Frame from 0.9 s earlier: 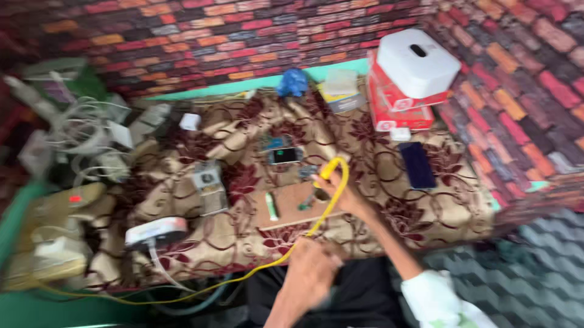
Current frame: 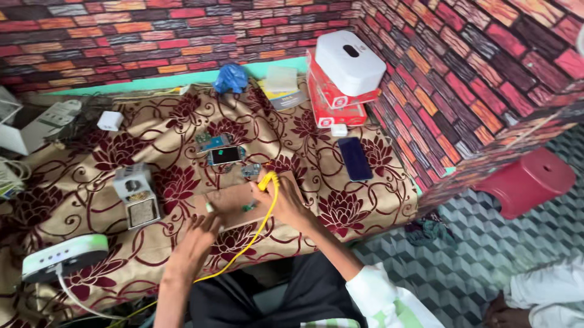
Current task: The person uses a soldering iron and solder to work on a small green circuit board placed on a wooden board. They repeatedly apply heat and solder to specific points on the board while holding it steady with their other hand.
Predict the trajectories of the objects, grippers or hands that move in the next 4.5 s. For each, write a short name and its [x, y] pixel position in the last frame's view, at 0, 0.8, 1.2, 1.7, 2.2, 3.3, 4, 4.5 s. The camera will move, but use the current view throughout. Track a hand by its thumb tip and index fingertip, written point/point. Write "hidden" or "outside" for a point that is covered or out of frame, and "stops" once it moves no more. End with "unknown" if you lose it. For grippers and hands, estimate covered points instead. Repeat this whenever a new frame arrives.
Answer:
yellow soldering iron: [264, 183] [263, 193] [262, 197] [262, 199] [262, 207] [286, 205] [304, 201] [298, 211]
green solder tube with white cap: [210, 210] [198, 224] [195, 211] [216, 193] [224, 198] [229, 206] [211, 206] [215, 206]
left hand: [209, 236]/[220, 216] [205, 244]/[213, 226] [196, 213]/[200, 211] [216, 199]/[222, 194] [223, 208]/[226, 196] [228, 215]/[229, 201] [213, 207]/[214, 202] [212, 210]/[220, 207]
right hand: [252, 187]/[263, 187] [251, 192]/[262, 192] [252, 193]/[263, 195] [250, 196]/[263, 198] [249, 201]/[260, 200] [288, 204]/[290, 202] [328, 205]/[313, 200] [324, 215]/[307, 210]

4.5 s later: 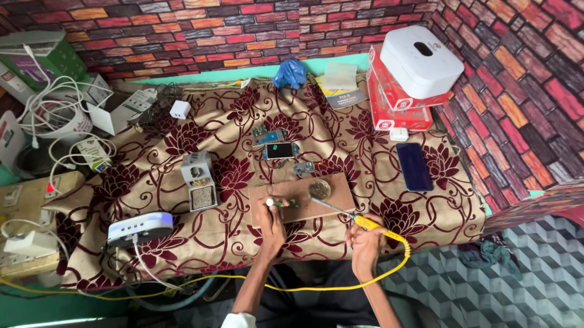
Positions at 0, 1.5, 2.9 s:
right hand: [385, 228]/[365, 219] [375, 207]/[364, 207] [369, 210]/[359, 212]

